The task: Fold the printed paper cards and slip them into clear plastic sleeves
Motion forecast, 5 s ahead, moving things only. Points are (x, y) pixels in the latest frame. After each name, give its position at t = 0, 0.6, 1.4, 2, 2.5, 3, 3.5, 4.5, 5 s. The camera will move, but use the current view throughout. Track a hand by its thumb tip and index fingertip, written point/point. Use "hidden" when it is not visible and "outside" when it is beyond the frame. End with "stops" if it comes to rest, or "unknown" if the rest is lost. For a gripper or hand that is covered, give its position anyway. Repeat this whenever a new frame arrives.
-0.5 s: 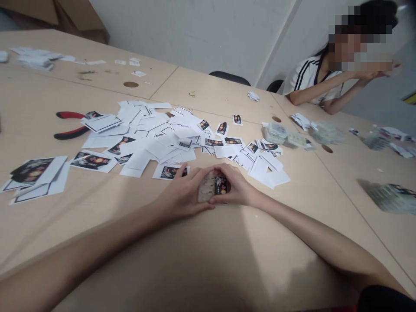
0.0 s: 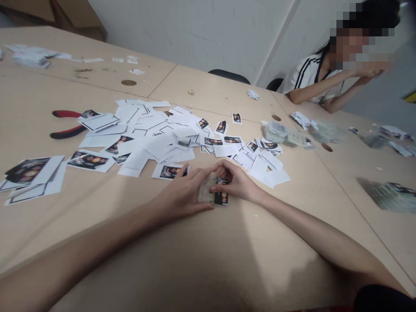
clear plastic sleeve with printed card: (214, 192) (214, 193) (212, 189) (207, 178) (212, 187) (212, 188) (205, 179) (247, 149) (321, 161)
left hand: (213, 207)/(217, 172) (215, 209)/(218, 173) (213, 200)/(211, 171) (205, 188)/(204, 162) (212, 199)/(214, 170) (215, 202)/(211, 172) (209, 194)/(202, 172) (201, 186)/(205, 187) (201, 188)/(201, 193)
right hand: (212, 190)/(213, 173) (214, 178)/(215, 174) (218, 174)/(214, 168) (214, 186)/(209, 166) (213, 184)/(212, 167) (215, 180)/(211, 167) (218, 179)/(212, 163) (240, 169)/(240, 138) (313, 152)/(319, 151)

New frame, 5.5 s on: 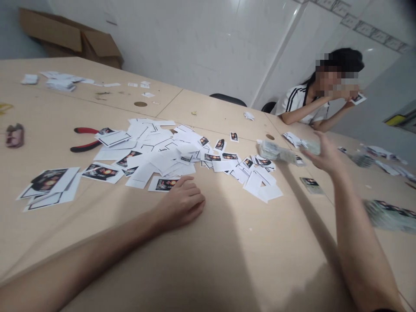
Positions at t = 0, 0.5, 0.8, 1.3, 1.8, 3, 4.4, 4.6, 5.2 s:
clear plastic sleeve with dark rows: hidden hidden hidden (276, 149) (224, 189) (217, 203) (213, 205) stops
left hand: (203, 201)/(201, 207) (203, 201)/(201, 207) (203, 202)/(202, 207) (204, 202)/(202, 206) (207, 211)/(204, 203) (208, 226)/(207, 196) (211, 228)/(207, 196) (210, 228)/(207, 196) (211, 224)/(208, 196)

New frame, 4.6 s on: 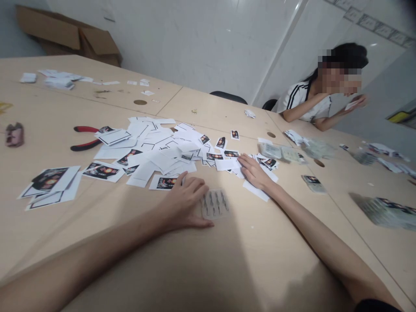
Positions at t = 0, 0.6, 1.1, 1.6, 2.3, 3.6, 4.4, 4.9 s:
printed paper card: (231, 155) (231, 155) (231, 155) (231, 155) (231, 155) (232, 163) (239, 153) (242, 152)
left hand: (212, 226)/(209, 194) (213, 222)/(209, 194) (212, 219)/(209, 194) (212, 219)/(209, 194) (212, 219)/(209, 195) (212, 219)/(209, 195) (211, 219)/(209, 194) (212, 210)/(208, 194)
right hand: (242, 169)/(236, 160) (246, 165)/(240, 159) (244, 168)/(243, 154) (244, 171)/(238, 170) (242, 172)/(235, 167) (242, 168)/(236, 161) (251, 156)/(256, 146) (248, 157)/(251, 151)

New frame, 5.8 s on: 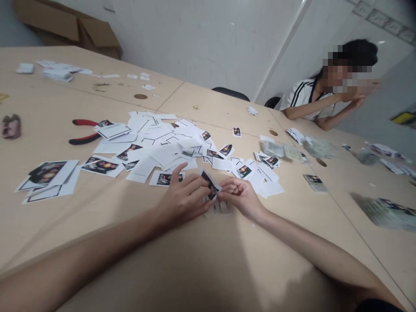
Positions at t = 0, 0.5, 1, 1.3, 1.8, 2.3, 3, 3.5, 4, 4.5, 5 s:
printed paper card: (211, 185) (210, 186) (213, 189) (213, 190) (211, 196) (215, 201) (217, 202) (218, 203) (215, 205) stops
left hand: (212, 197)/(208, 197) (211, 199)/(206, 202) (210, 201)/(206, 207) (210, 202)/(205, 208) (207, 201)/(215, 201) (208, 201)/(224, 200) (210, 204)/(221, 202) (209, 202)/(220, 202) (208, 202)/(217, 205) stops
right hand: (219, 196)/(219, 187) (217, 200)/(215, 201) (216, 208)/(214, 211) (216, 208)/(214, 213) (217, 205)/(214, 208) (222, 200)/(222, 203) (224, 200)/(222, 203) (223, 201)/(223, 204) (225, 199)/(225, 203) (220, 202)/(219, 187) (218, 204)/(214, 187)

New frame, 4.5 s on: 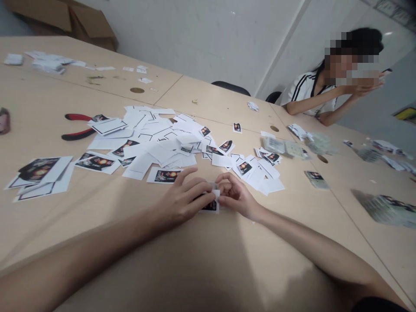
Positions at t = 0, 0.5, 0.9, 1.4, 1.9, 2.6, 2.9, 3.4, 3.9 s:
printed paper card: (212, 203) (212, 204) (215, 205) (214, 206) (216, 206) (219, 204) (219, 203) (220, 202) (220, 199)
left hand: (206, 197)/(213, 199) (208, 198)/(214, 200) (210, 202)/(216, 203) (210, 201)/(217, 204) (211, 204)/(216, 208) (209, 207)/(213, 211) (208, 207)/(213, 211) stops

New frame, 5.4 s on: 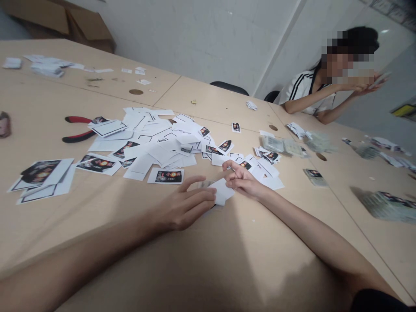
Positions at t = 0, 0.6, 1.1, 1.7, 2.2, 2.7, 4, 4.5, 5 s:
printed paper card: (221, 191) (222, 189) (224, 187) (224, 186) (223, 184) (223, 184) (222, 180) (223, 165) (214, 162)
left hand: (204, 207)/(216, 207) (205, 206)/(214, 207) (204, 207)/(212, 208) (203, 206)/(213, 208) (203, 207)/(210, 211) (204, 210)/(209, 214) (202, 215)/(207, 218) (204, 217)/(210, 219) (203, 200)/(213, 196)
right hand: (228, 186)/(226, 171) (229, 184)/(228, 171) (231, 181)/(229, 167) (231, 180)/(230, 165) (231, 177)/(232, 165) (232, 176)/(233, 165) (233, 171)/(236, 163) (236, 163)/(238, 158) (227, 170)/(227, 165)

